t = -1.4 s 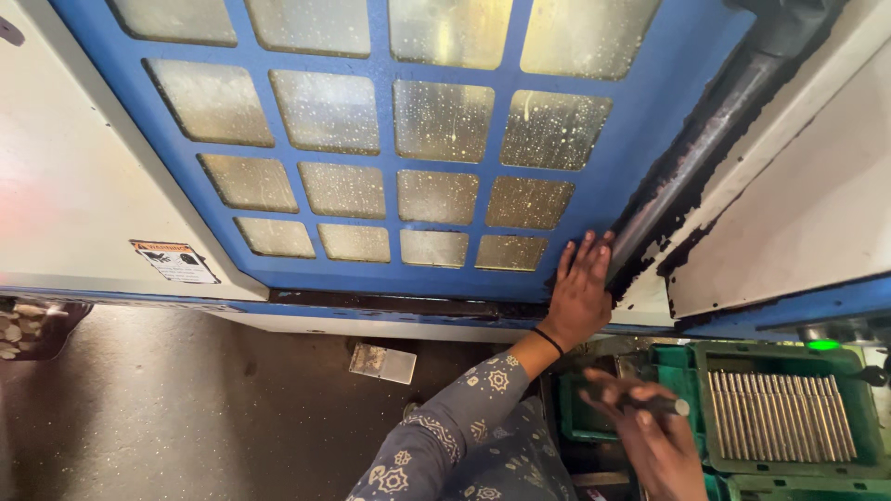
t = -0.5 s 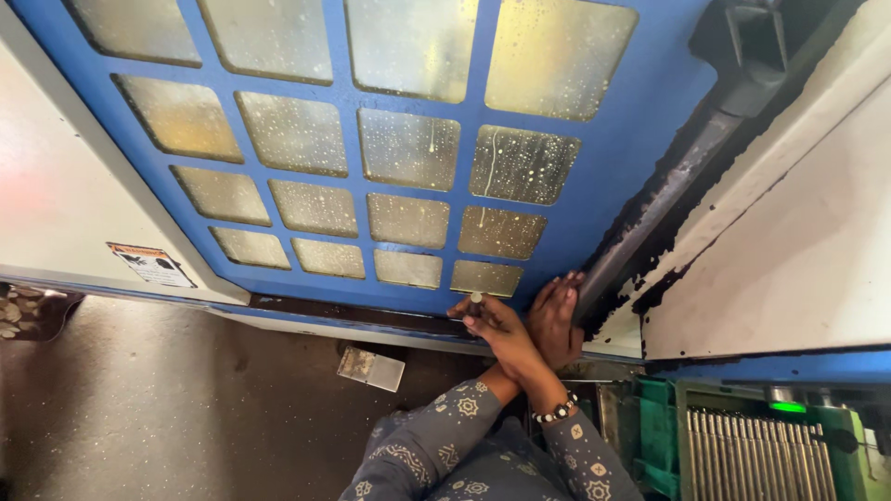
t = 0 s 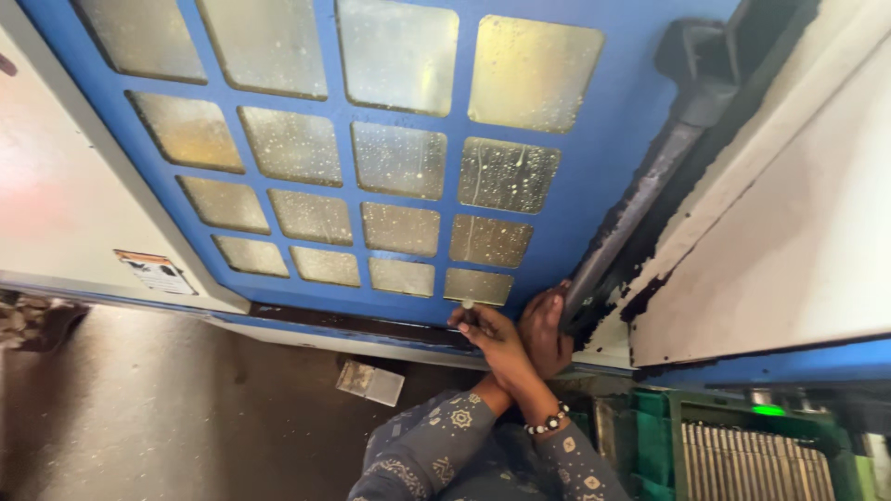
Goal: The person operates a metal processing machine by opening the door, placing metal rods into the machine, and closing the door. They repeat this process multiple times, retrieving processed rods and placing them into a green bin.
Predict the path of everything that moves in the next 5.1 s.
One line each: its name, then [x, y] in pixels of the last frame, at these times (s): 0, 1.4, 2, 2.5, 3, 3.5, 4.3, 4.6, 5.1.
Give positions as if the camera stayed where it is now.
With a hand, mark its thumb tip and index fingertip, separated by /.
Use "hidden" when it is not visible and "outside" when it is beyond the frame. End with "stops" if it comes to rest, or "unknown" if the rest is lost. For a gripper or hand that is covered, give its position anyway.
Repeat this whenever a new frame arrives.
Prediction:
left hand: [560, 331]/[557, 296] [557, 329]/[551, 293] [561, 331]/[556, 297] [565, 330]/[560, 314] [566, 333]/[560, 313] [563, 334]/[559, 320] stops
right hand: [460, 327]/[455, 315] [455, 334]/[453, 318] [456, 324]/[455, 306] [457, 316]/[462, 292] [462, 313]/[467, 292] [463, 313]/[467, 293] [461, 313]/[464, 294] [464, 313]/[466, 288] [465, 317]/[466, 287]

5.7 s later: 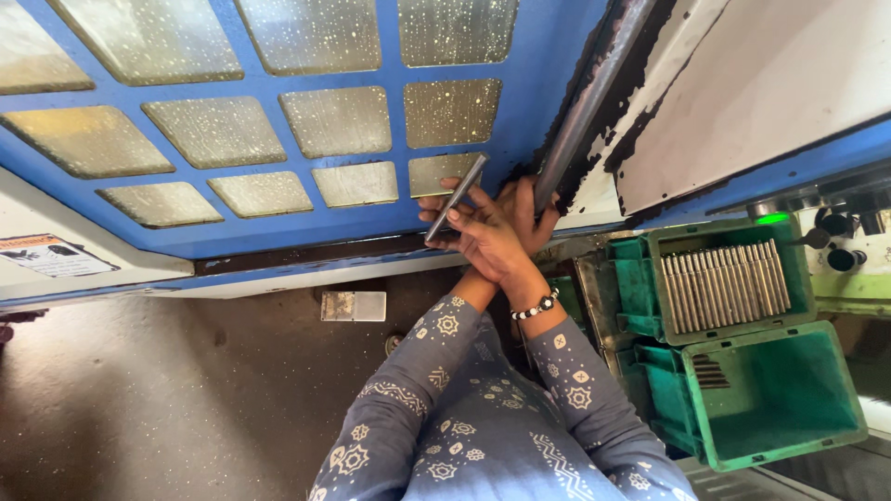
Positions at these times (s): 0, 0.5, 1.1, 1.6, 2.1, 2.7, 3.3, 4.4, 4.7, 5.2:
blue sliding machine door with windows: [306, 84] [305, 83] [301, 92] [299, 92] [297, 94] [295, 93] [296, 91] [295, 91] [309, 115] [295, 92]
metal rod: [455, 199] [453, 205] [446, 206] [441, 202] [442, 201] [434, 206] [432, 207] [431, 213] [440, 230] [435, 213]
right hand: [451, 213]/[442, 183] [447, 218]/[439, 191] [441, 220]/[434, 196] [437, 224]/[430, 207] [437, 220]/[430, 206] [435, 227]/[426, 212] stops

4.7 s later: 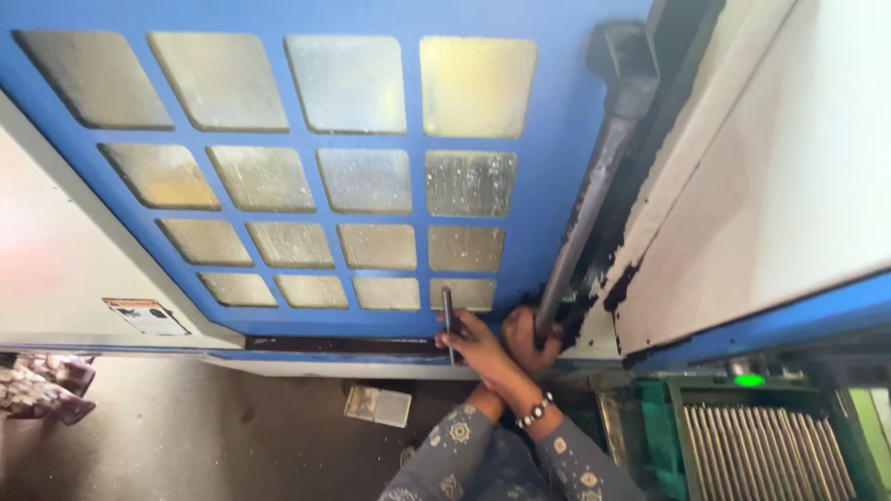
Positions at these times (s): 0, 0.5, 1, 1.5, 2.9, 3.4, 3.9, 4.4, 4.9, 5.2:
blue sliding machine door with windows: [354, 218] [346, 201] stops

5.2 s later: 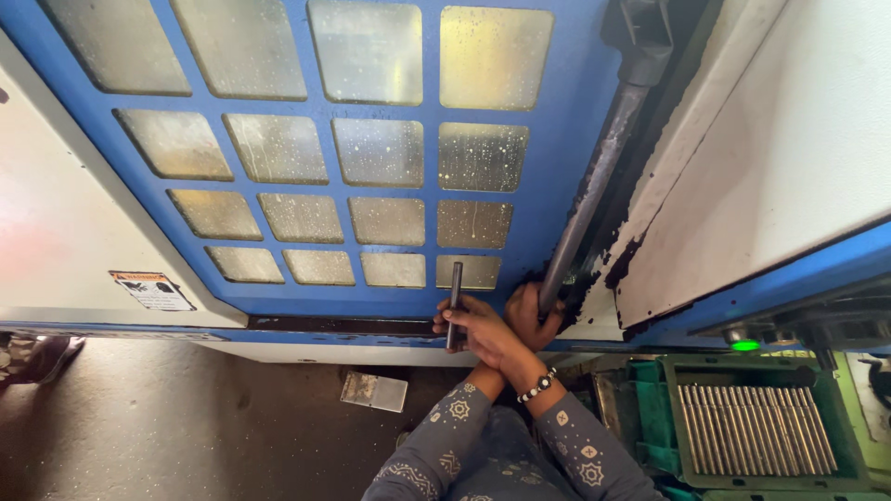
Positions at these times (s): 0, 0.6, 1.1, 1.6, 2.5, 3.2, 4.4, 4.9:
blue sliding machine door with windows: [365, 192] [368, 188] [381, 184] [380, 181] [370, 198] [364, 192] stops
right hand: [446, 311]/[442, 307] [441, 303]/[436, 302] [447, 294]/[443, 290] [448, 289]/[443, 284] [448, 294]/[445, 295] stops

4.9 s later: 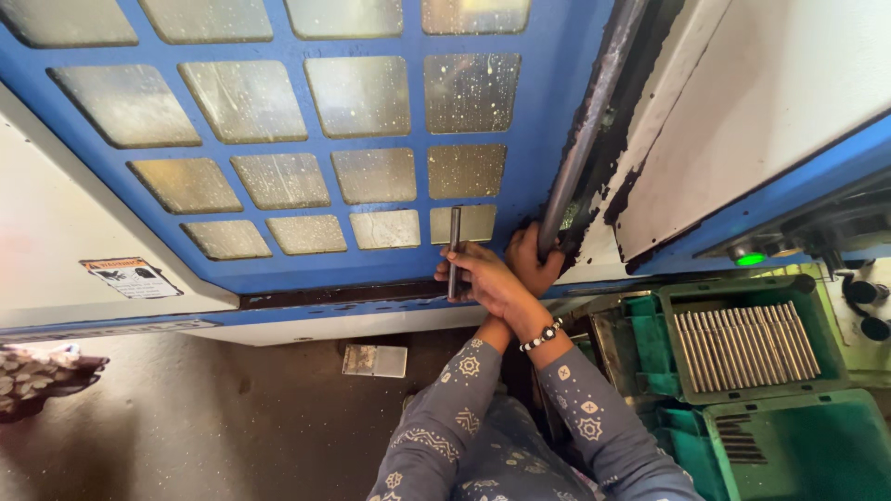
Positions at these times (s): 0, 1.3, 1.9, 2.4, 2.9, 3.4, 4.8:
left hand: [555, 248]/[541, 226] [556, 248]/[546, 227] [544, 249]/[532, 231] [541, 251]/[532, 233] [539, 251]/[532, 242] [539, 250]/[529, 236] [537, 251]/[535, 244]

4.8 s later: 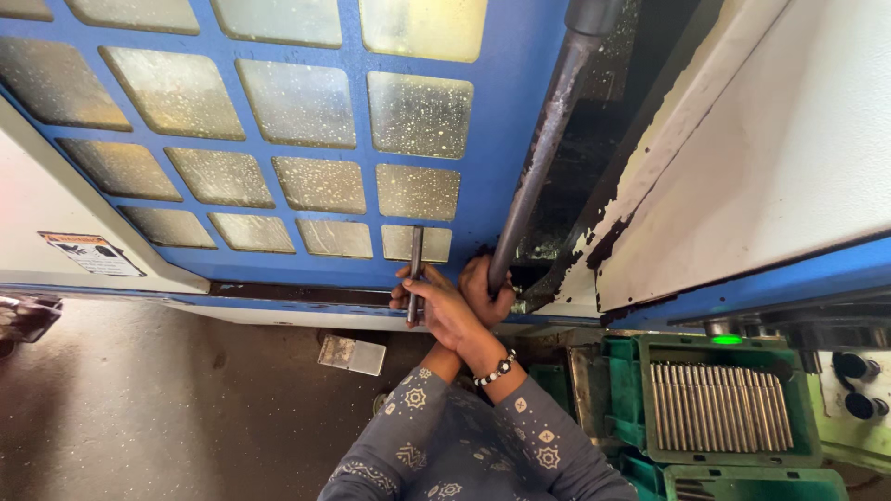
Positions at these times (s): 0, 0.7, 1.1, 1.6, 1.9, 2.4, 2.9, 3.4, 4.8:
blue sliding machine door with windows: [295, 152] [294, 152] [295, 152] [295, 155] [297, 154] [294, 142] [297, 152] [289, 154] [131, 142]
metal rod: [415, 276] [411, 275] [412, 272] [411, 274] [412, 273] [406, 266] [408, 274] [404, 275] [438, 328]
left hand: [502, 283]/[500, 275] [502, 281]/[499, 274] [503, 283]/[498, 275] [504, 282]/[499, 275] [503, 284]/[499, 276] [501, 282]/[496, 273] [505, 280]/[500, 271] [498, 284]/[495, 275] [362, 275]/[356, 264]
right hand: [407, 282]/[402, 276] [404, 282]/[399, 275] [406, 285]/[402, 277] [404, 281]/[400, 275] [404, 282]/[400, 275] [399, 282]/[393, 275] [404, 284]/[397, 278] [401, 285]/[392, 282] [438, 356]/[446, 316]

